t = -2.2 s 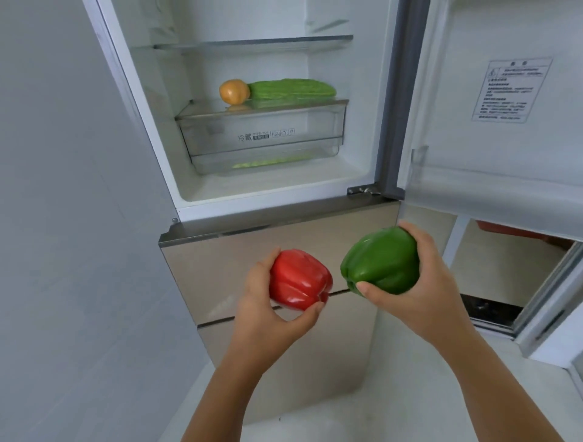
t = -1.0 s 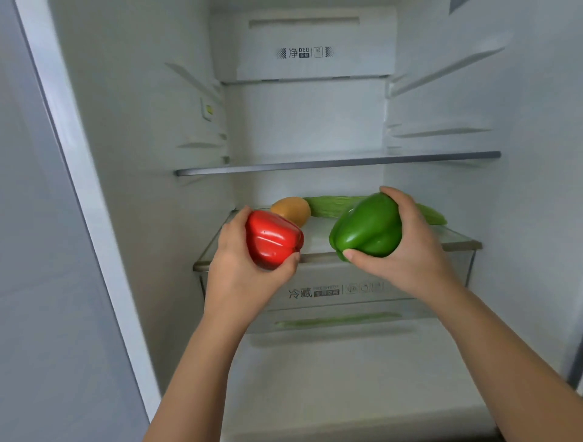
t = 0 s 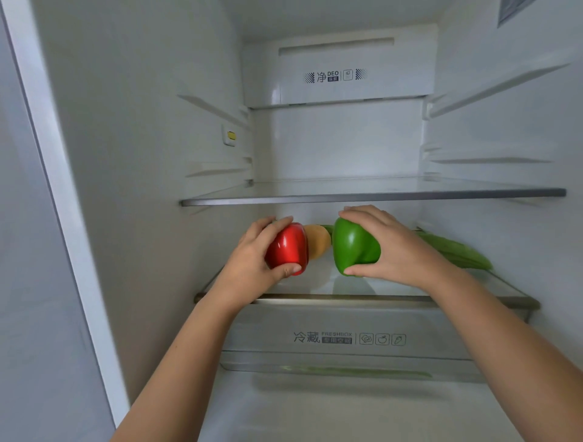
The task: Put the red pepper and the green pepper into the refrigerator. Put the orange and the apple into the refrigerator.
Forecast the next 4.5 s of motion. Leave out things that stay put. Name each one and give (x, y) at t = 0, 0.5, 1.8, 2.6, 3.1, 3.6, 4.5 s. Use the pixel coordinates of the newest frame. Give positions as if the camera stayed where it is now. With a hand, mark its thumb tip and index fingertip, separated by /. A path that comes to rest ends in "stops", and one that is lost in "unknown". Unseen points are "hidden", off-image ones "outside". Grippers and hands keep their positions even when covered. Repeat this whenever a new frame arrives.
left hand: (298, 267)/(291, 215) (292, 256)/(264, 208) (292, 262)/(273, 221) (279, 284)/(263, 242) (228, 375)/(218, 345) outside unknown
right hand: (343, 271)/(336, 212) (336, 258)/(350, 207) (343, 252)/(363, 214) (346, 275)/(358, 242) (267, 347)/(265, 325) outside unknown

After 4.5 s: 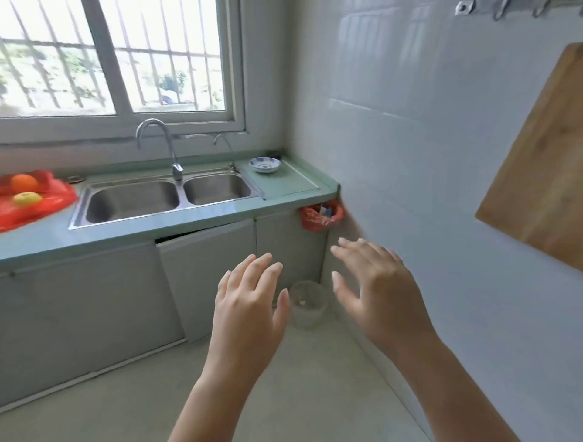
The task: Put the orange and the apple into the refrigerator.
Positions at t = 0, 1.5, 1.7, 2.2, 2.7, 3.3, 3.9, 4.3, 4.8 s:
yellow apple: (26, 200) (26, 200) (26, 200) (26, 200) (26, 200) (24, 199) (22, 197) (22, 178) (12, 160)
left hand: (282, 290)/(277, 272) outside outside outside outside outside outside outside outside
right hand: (337, 271)/(334, 251) outside (3, 178)/(3, 169) (2, 186)/(10, 177) (8, 193)/(23, 186) (14, 203)/(35, 191) (10, 201)/(34, 189) (8, 183)/(32, 171) outside/(24, 152)

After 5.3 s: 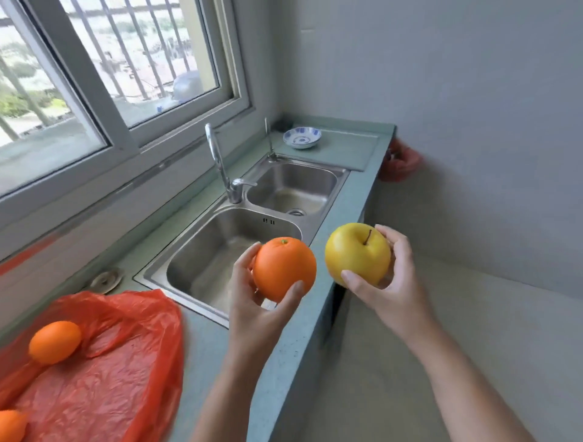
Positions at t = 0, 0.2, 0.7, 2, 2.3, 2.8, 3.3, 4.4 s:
orange: (284, 269) (401, 239) outside outside outside outside hidden hidden
yellow apple: (358, 255) (477, 239) outside hidden hidden hidden hidden hidden
left hand: (306, 290)/(267, 243) (431, 259)/(383, 211) outside outside outside outside unknown
right hand: (344, 277)/(371, 225) (474, 260)/(494, 206) outside unknown

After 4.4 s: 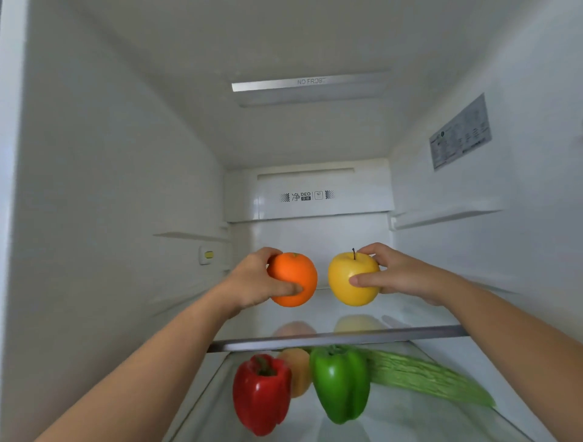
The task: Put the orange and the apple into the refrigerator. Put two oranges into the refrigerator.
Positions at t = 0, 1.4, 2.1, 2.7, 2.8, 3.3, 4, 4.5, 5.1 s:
orange: (292, 279) (304, 285) (301, 288) (301, 288) (301, 288) hidden hidden hidden hidden
yellow apple: (353, 278) (352, 284) (346, 290) (346, 290) (346, 290) hidden hidden hidden hidden
left hand: (299, 287)/(288, 254) (312, 289)/(300, 258) (284, 316)/(271, 268) outside unknown
right hand: (346, 279)/(351, 254) (353, 286)/(354, 253) (319, 303)/(336, 250) outside outside unknown

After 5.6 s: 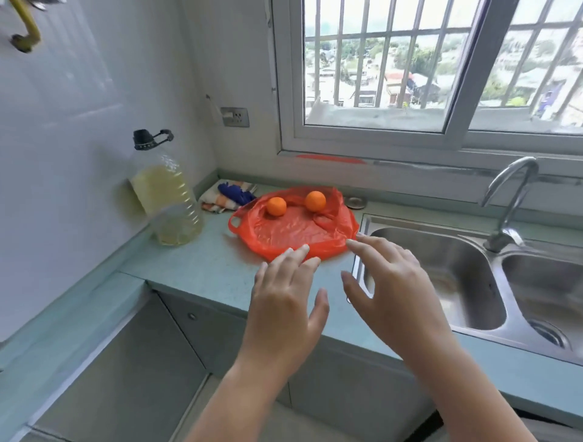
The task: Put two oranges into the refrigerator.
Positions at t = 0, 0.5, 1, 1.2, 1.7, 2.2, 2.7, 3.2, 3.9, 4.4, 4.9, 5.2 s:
small orange: (276, 206) (276, 206) (276, 206) (276, 206) (276, 206) (279, 205) (279, 211) (279, 212) (287, 199) (284, 180) (279, 188) (292, 209)
orange: (315, 200) (315, 200) (315, 200) (315, 200) (315, 200) (313, 199) (319, 203) (322, 209) (322, 199) (319, 181) (312, 201) (317, 227)
left hand: (322, 288)/(316, 261) (261, 215)/(262, 204) (247, 187)/(252, 184) (252, 184)/(257, 182) (272, 186)/(272, 184) (280, 192)/(279, 193) (280, 203)/(279, 197) (283, 205)/(276, 194) (293, 193)/(286, 180) (289, 176)/(282, 156) (269, 180)/(279, 171) (279, 201)/(293, 191)
right hand: (347, 270)/(349, 244) (281, 202)/(289, 192) (271, 189)/(279, 182) (279, 189)/(287, 181) (303, 189)/(308, 181) (304, 198)/(311, 188) (309, 201)/(318, 191) (311, 207)/(326, 193) (310, 196)/(329, 185) (304, 182)/(326, 165) (288, 196)/(319, 184) (291, 221)/(316, 206)

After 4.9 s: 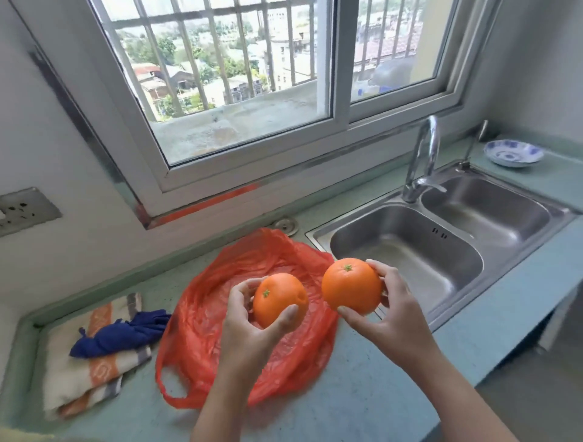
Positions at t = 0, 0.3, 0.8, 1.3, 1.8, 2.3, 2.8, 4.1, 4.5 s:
small orange: (280, 302) (338, 321) outside hidden hidden hidden hidden hidden hidden
orange: (352, 286) (434, 330) outside hidden hidden hidden hidden hidden hidden
left hand: (299, 316)/(268, 279) (363, 342)/(331, 297) outside unknown
right hand: (337, 313)/(361, 260) (409, 358)/(453, 312) outside unknown

